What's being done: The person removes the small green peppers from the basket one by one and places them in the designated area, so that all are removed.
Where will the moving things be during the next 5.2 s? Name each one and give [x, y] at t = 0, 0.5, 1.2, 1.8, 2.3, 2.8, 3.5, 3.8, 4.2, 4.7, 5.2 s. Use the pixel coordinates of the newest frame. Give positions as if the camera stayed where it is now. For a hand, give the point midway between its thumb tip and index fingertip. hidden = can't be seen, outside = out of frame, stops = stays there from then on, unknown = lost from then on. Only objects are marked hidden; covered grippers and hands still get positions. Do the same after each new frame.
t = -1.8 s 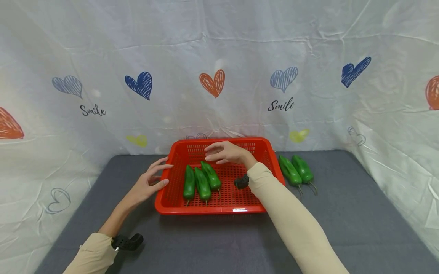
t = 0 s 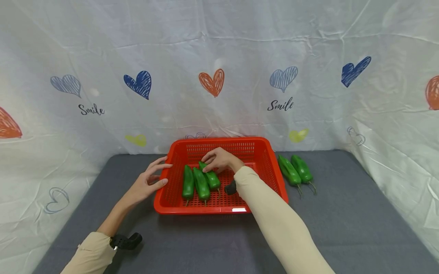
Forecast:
small green pepper: [211, 177] [212, 176] [212, 172] [216, 166] [215, 162] [214, 159] [226, 154] [235, 152] [248, 154] [259, 153] [272, 153]
right hand: [201, 167] [201, 166] [200, 162] [205, 154] [206, 149] [206, 145] [220, 139] [231, 138] [244, 139] [255, 138] [268, 137]

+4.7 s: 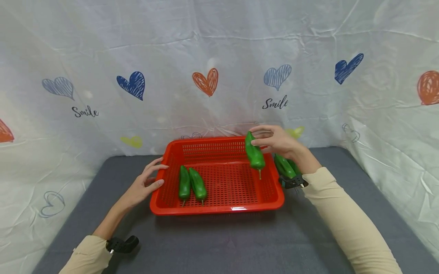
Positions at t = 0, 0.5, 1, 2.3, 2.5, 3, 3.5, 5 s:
small green pepper: [254, 152] [267, 151] [284, 151] [311, 160] [313, 161] [313, 166] stops
right hand: [250, 137] [263, 136] [280, 135] [305, 145] [307, 147] [308, 154] [306, 155] [310, 150]

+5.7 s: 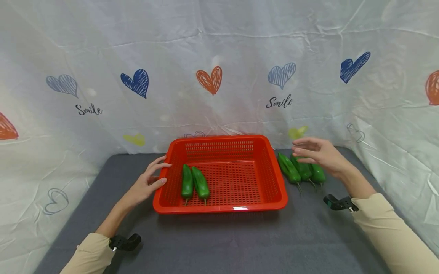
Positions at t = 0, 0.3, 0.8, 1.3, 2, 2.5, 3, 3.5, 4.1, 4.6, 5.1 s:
right hand: [293, 149] [282, 148] [262, 148] [248, 142] [221, 140] [207, 145] [199, 149] [194, 155] [195, 163] [192, 169] [192, 171]

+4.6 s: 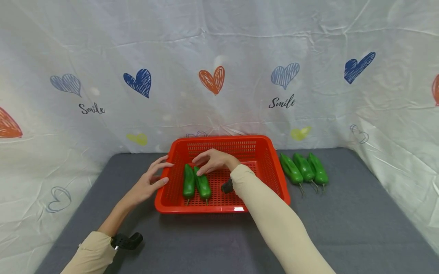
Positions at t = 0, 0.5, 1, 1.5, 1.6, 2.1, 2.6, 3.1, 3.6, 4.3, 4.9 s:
small green pepper: [202, 183] [202, 183] [202, 180] [202, 175] [201, 173] [199, 167] [199, 161] [206, 156] [215, 152] [243, 156] [265, 159]
right hand: [194, 169] [194, 171] [194, 166] [194, 158] [194, 157] [193, 150] [194, 144] [199, 138] [210, 134] [237, 136] [260, 139]

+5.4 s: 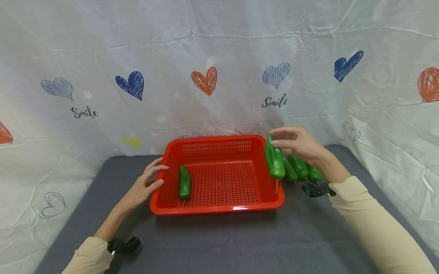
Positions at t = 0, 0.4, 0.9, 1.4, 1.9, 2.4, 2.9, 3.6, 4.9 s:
small green pepper: [274, 159] [287, 161] [300, 167] [319, 171] [327, 171] [331, 167] [329, 165] [325, 166] [323, 163]
right hand: [270, 139] [282, 141] [294, 148] [313, 153] [322, 155] [327, 151] [323, 149] [322, 151] [299, 136]

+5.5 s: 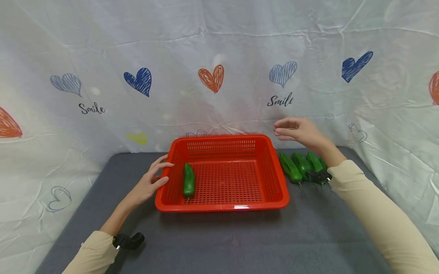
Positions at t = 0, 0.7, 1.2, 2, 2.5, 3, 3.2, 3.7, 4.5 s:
right hand: [275, 129] [245, 128] [226, 131] [202, 144] [194, 148] [191, 155] [190, 158] [187, 165] [184, 168]

